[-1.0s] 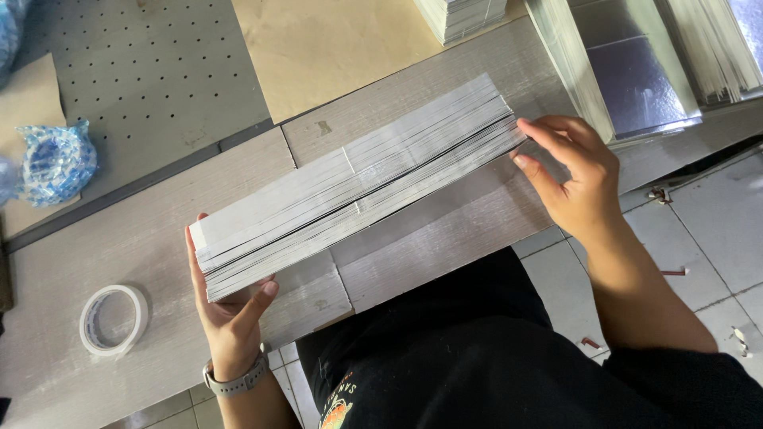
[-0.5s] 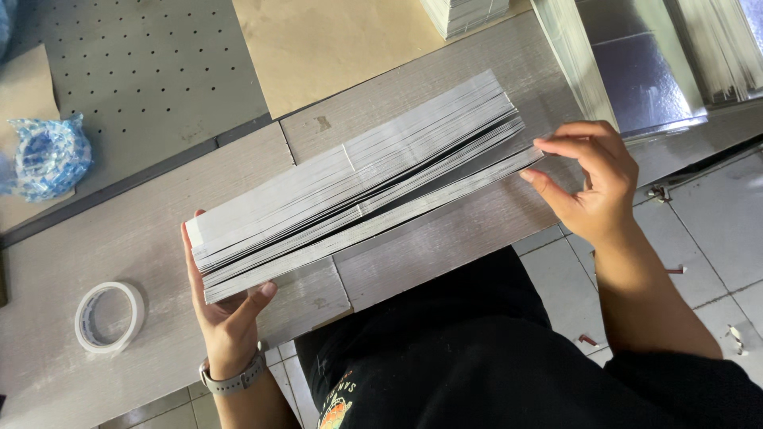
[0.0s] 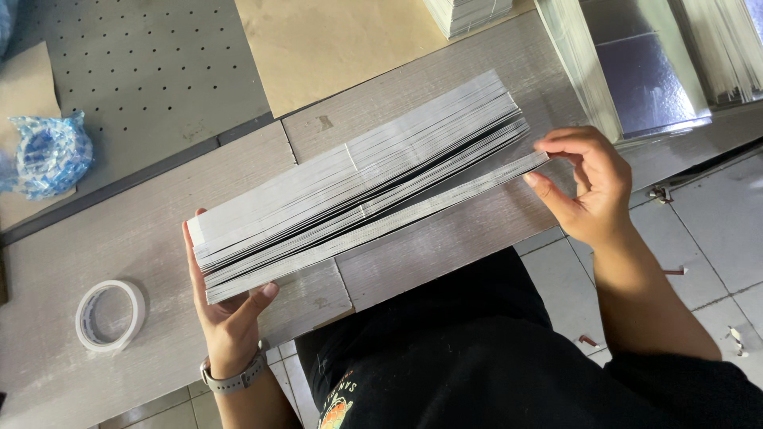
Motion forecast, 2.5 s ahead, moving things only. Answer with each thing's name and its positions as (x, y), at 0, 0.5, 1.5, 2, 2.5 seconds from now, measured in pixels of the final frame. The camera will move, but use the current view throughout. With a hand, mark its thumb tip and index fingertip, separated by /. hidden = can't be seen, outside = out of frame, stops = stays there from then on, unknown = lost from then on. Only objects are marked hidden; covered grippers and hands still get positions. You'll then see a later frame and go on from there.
thick stack of silver card blanks: (356, 179) (355, 176) (321, 137) stops
thin bundle of silver card blanks: (374, 229) (396, 227) (382, 216) (385, 223) (385, 223)
left hand: (273, 289)/(190, 226) (267, 290)/(188, 226) (213, 233)/(151, 204) (209, 237)/(161, 199) (210, 236)/(159, 196)
right hand: (529, 175)/(545, 149) (535, 191)/(540, 165) (474, 141)/(488, 136) (497, 110)/(496, 75) (480, 112)/(474, 81)

